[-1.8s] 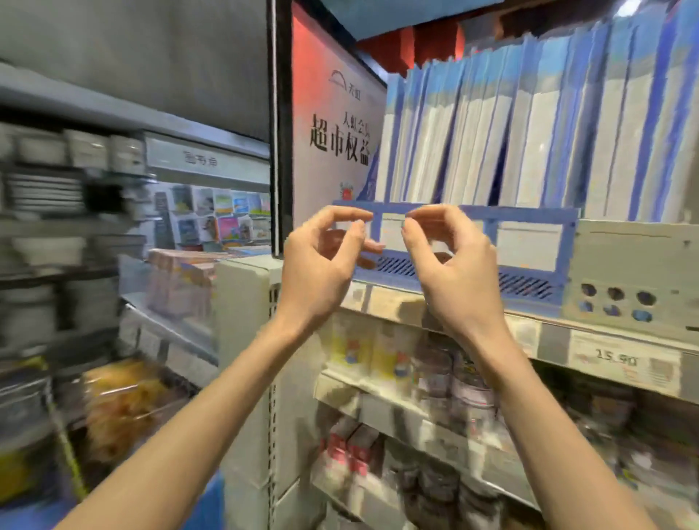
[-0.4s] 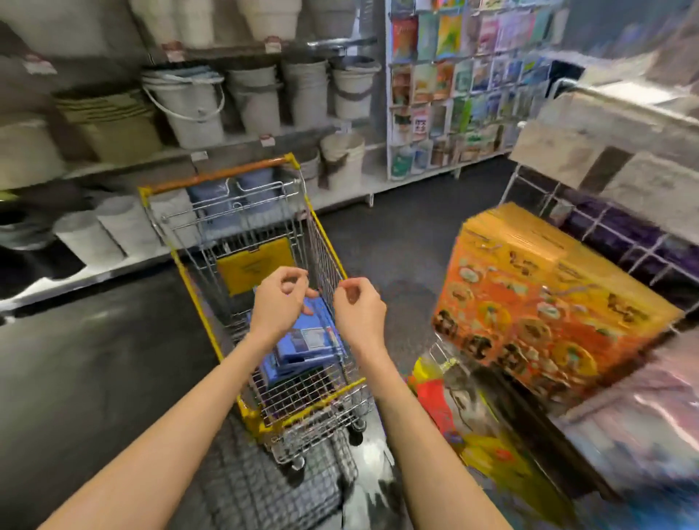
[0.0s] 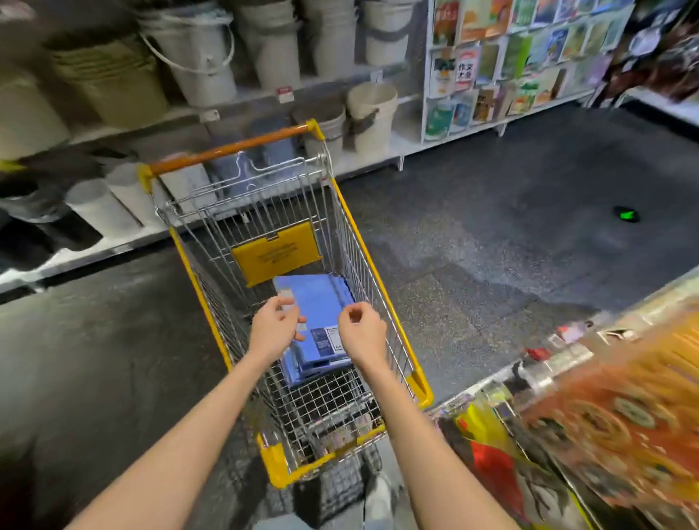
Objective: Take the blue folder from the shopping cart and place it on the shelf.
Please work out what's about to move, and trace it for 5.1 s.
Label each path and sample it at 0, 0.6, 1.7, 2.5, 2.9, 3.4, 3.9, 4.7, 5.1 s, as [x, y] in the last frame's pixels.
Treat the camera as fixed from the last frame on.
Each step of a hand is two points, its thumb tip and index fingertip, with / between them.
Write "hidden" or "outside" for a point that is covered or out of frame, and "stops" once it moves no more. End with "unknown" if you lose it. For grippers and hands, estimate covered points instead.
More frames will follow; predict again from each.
pair of blue folders: [315, 315] [315, 315] [339, 316] [346, 303] [347, 287] [344, 287] [358, 283] [417, 155] outside
left hand: [294, 306]/[294, 303] [289, 308]/[288, 321] [299, 295]/[308, 295] [308, 255]/[317, 259] [304, 246]/[313, 242] [301, 246]/[310, 242] [308, 220]/[325, 228] [333, 60]/[335, 72] outside
right hand: [346, 313]/[342, 314] [299, 317]/[304, 322] [301, 308]/[322, 300] [302, 269]/[310, 275] [312, 238]/[295, 244] [300, 240]/[292, 246] [322, 238]/[317, 230] [433, 70]/[439, 82] unknown

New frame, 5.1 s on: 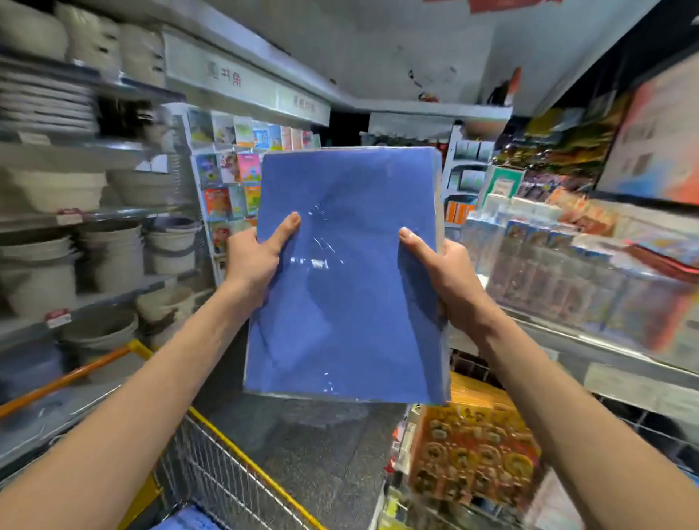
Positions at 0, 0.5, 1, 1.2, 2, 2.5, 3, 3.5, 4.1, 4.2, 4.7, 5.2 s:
pair of blue folders: [347, 275] [585, 216] outside outside hidden hidden hidden hidden outside outside outside outside
left hand: [298, 219]/[296, 227] [518, 130]/[508, 154] outside outside outside outside outside outside outside outside outside outside
right hand: [403, 230]/[399, 239] outside/[689, 170] outside outside unknown

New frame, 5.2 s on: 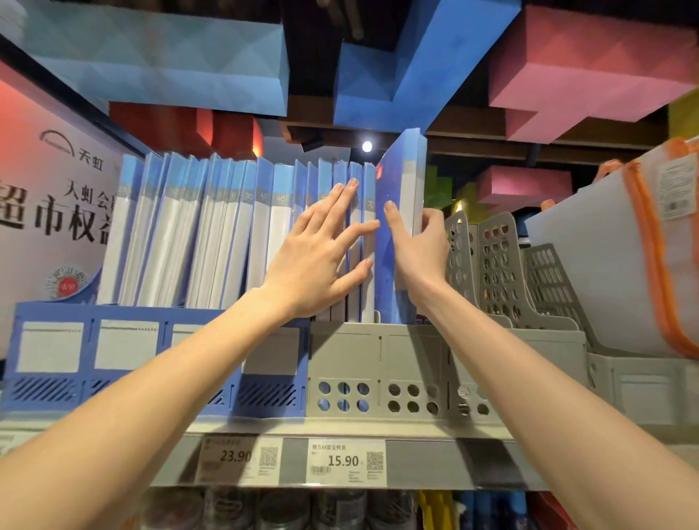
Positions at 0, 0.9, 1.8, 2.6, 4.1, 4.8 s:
pair of blue folders: [401, 232] [388, 243] hidden hidden hidden hidden
left hand: [370, 256]/[372, 222] [372, 256]/[369, 212] outside unknown
right hand: [388, 204]/[407, 213] [387, 235]/[379, 228] outside unknown

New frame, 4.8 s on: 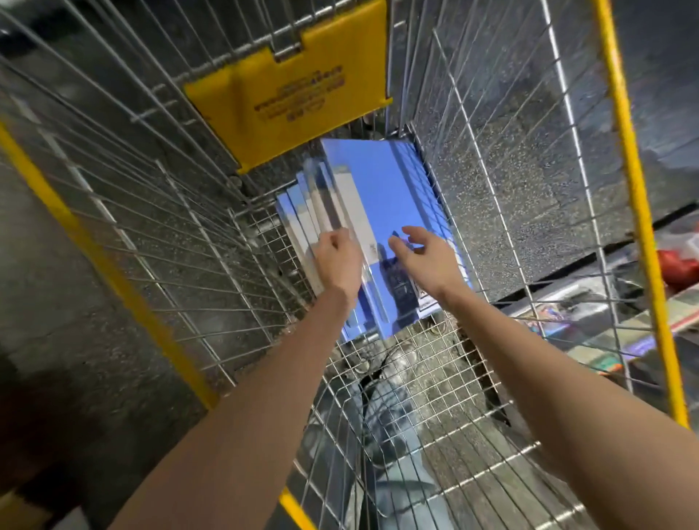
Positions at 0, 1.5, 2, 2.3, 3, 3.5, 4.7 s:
blue folder with white spine: [393, 219] [460, 196] [466, 212] [480, 217] outside hidden hidden
blue folder with white spine: [339, 224] [438, 212] [444, 217] [468, 221] outside hidden hidden
left hand: [340, 236]/[347, 233] [436, 191]/[410, 180] [446, 202]/[422, 193] [447, 197]/[439, 193] outside/[657, 115] unknown
right hand: [389, 237]/[401, 229] [468, 206]/[460, 227] [445, 240]/[452, 218] [465, 252]/[489, 237] unknown

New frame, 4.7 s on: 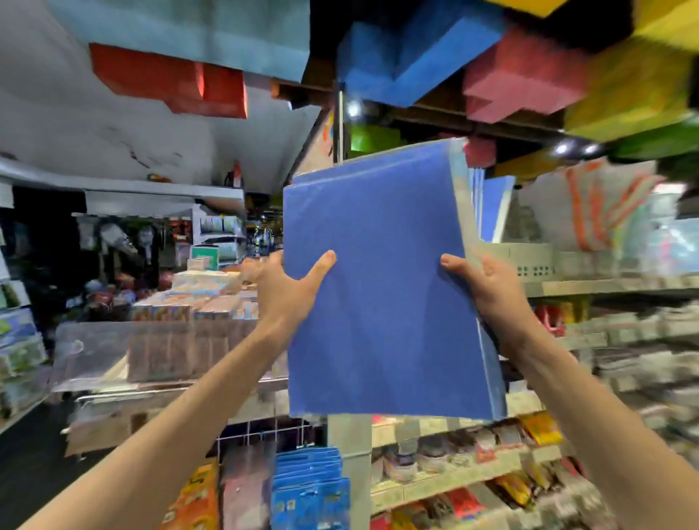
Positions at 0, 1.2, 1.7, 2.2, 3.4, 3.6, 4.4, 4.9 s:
blue folder with white spine: [399, 284] [627, 173] [581, 169] [530, 184] [513, 204] [515, 194] [594, 152] [621, 167]
blue folder with white spine: [388, 290] [616, 177] [577, 173] [528, 187] [532, 208] stops
left hand: [330, 255]/[314, 257] [525, 223]/[525, 204] [515, 218]/[518, 195] [504, 214]/[506, 189] [505, 215]/[507, 188] [504, 215]/[508, 188] [542, 216]/[529, 188] [533, 218]/[540, 186]
right hand: [442, 259]/[438, 268] [637, 165]/[643, 166] [585, 162]/[589, 161] [526, 180]/[529, 180] [515, 200]/[527, 184] [523, 186]/[534, 171] [632, 134]/[644, 121] [654, 151]/[669, 137]

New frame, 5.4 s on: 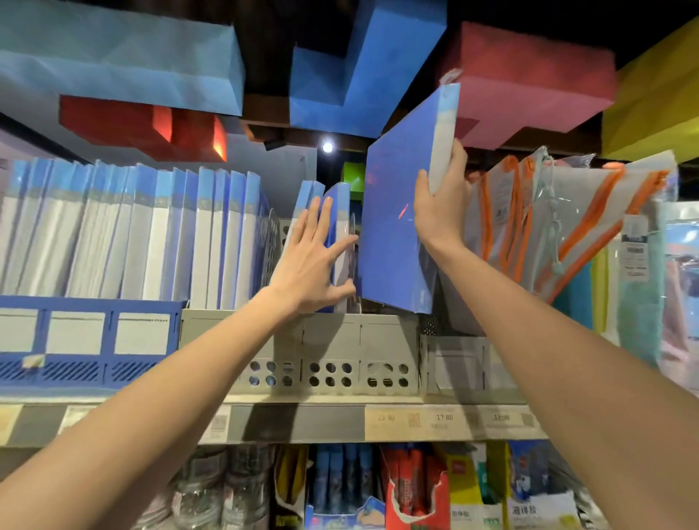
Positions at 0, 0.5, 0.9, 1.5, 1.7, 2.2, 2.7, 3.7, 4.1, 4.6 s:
blue folder with white spine: [406, 202] [380, 221] [371, 238] [368, 248] [369, 241] hidden hidden hidden hidden hidden
left hand: [358, 276]/[356, 232] [341, 277]/[344, 236] [341, 276]/[345, 232] [328, 283]/[331, 240] [304, 292]/[308, 255] outside outside unknown
right hand: [427, 171]/[450, 141] [381, 193]/[406, 168] [364, 231]/[381, 211] [367, 259]/[377, 244] [363, 257]/[369, 240] [76, 323]/[78, 310] outside unknown

